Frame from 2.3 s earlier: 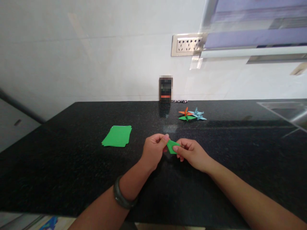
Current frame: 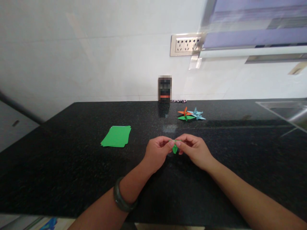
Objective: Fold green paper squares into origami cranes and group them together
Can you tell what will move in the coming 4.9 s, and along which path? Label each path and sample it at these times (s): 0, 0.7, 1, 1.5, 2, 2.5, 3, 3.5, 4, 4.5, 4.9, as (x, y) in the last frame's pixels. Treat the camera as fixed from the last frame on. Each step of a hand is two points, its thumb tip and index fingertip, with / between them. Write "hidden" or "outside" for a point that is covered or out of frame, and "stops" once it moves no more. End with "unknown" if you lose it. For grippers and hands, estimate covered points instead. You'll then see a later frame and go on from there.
partly folded green origami paper: (175, 148) (174, 145) (174, 144) (176, 142) (177, 144) (176, 145) (177, 149) (176, 147) (175, 149) (179, 141) (177, 138)
left hand: (176, 142)/(175, 144) (175, 139)/(175, 142) (177, 143)/(176, 148) (174, 140)/(173, 150) (175, 139)/(178, 146) (176, 143)/(174, 139) (174, 142)/(174, 142) (177, 143)/(176, 144) (175, 141)/(175, 147) (179, 148)/(178, 151) (176, 145)/(175, 151)
right hand: (175, 143)/(175, 143) (177, 141)/(177, 145) (177, 140)/(176, 143) (182, 136)/(178, 137) (179, 140)/(179, 143) (177, 144)/(175, 138) (179, 144)/(179, 145) (175, 144)/(176, 144) (175, 143)/(177, 147) (177, 140)/(179, 145) (179, 138)/(178, 134)

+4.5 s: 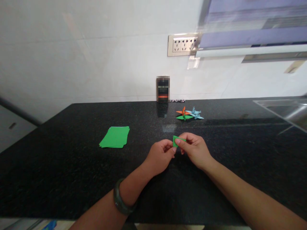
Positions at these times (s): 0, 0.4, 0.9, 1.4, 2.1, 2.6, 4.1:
left hand: (177, 148)/(177, 151) (174, 145)/(173, 150) (173, 140)/(172, 141) (178, 146)/(174, 144) (173, 143)/(175, 141) (177, 149)/(177, 141) (170, 137)/(177, 142)
right hand: (175, 140)/(177, 145) (177, 138)/(176, 134) (178, 137)/(178, 141) (175, 142)/(174, 142) (179, 138)/(178, 136) (179, 139)/(176, 139) (177, 143)/(174, 145)

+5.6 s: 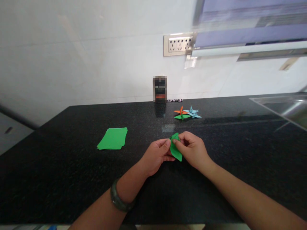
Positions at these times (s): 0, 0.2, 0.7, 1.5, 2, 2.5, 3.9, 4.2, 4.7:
partly folded green origami paper: (176, 147) (176, 147) (174, 148) (176, 148) (174, 149) (167, 143) (171, 147) (171, 146) (172, 149)
left hand: (173, 140)/(177, 145) (177, 145)/(178, 143) (178, 146)/(178, 138) (176, 144)/(180, 138) (176, 146)/(178, 141) (169, 139)/(170, 136) (167, 140)/(171, 142) (168, 142)/(170, 145) (170, 145)/(173, 146)
right hand: (175, 140)/(177, 145) (177, 140)/(177, 145) (176, 140)/(173, 142) (176, 138)/(173, 141) (174, 140)/(170, 138) (171, 141)/(172, 143) (167, 147)/(170, 145) (168, 144)/(170, 145) (170, 143)/(173, 148)

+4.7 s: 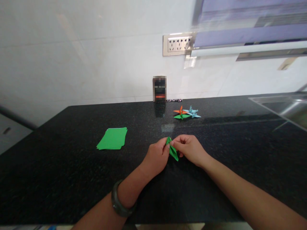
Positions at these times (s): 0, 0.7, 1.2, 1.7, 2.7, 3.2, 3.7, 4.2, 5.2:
left hand: (169, 145)/(172, 146) (167, 143)/(168, 141) (167, 144)/(169, 141) (170, 143)/(172, 147) (169, 143)/(167, 143) (170, 140)/(174, 142) (173, 141)/(175, 141) (172, 141)/(174, 144) (174, 144)/(177, 142)
right hand: (170, 143)/(173, 147) (171, 142)/(169, 146) (168, 143)/(173, 144) (170, 144)/(175, 147) (173, 142)/(170, 135) (172, 141)/(168, 138) (174, 139)/(171, 139) (175, 139)/(171, 141) (172, 141)/(170, 141)

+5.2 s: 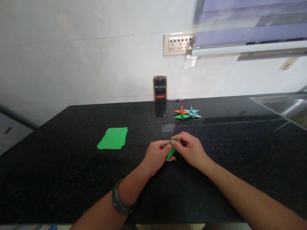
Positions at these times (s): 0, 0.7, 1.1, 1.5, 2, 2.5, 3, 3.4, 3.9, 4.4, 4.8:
left hand: (175, 144)/(177, 142) (175, 144)/(177, 142) (175, 146)/(175, 145) (177, 148)/(175, 142) (174, 149)/(176, 146) (176, 145)/(173, 144) (176, 147)/(172, 142) (175, 150)/(173, 146) (175, 149)/(173, 145) (175, 146)/(174, 146) (173, 142)/(172, 145)
right hand: (173, 141)/(171, 141) (173, 141)/(172, 144) (173, 142)/(171, 142) (171, 144)/(167, 146) (170, 145)/(166, 145) (170, 145)/(171, 142) (170, 143)/(173, 145) (176, 132)/(179, 144) (174, 135)/(178, 145) (171, 141)/(175, 145) (170, 139)/(175, 144)

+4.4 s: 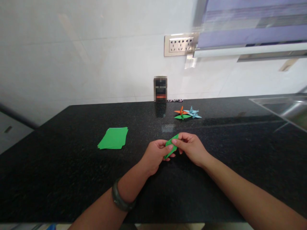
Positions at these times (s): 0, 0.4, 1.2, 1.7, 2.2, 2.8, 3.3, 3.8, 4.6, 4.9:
partly folded green origami paper: (171, 146) (171, 143) (170, 140) (171, 138) (173, 137) (170, 143) (170, 144) (172, 142) stops
left hand: (176, 146)/(174, 146) (173, 142)/(173, 145) (168, 136)/(170, 143) (171, 140)/(169, 150) (169, 136)/(171, 148) (165, 132)/(172, 142) (172, 140)/(176, 143) (175, 144)/(178, 146) (177, 143)/(180, 147) (176, 142)/(179, 149)
right hand: (171, 141)/(175, 145) (171, 139)/(175, 144) (171, 140)/(175, 146) (173, 138)/(176, 145) (175, 137)/(178, 144) (176, 143)/(169, 143) (174, 144)/(172, 136) (177, 140)/(174, 134) (176, 139)/(175, 134) (179, 140)/(175, 133)

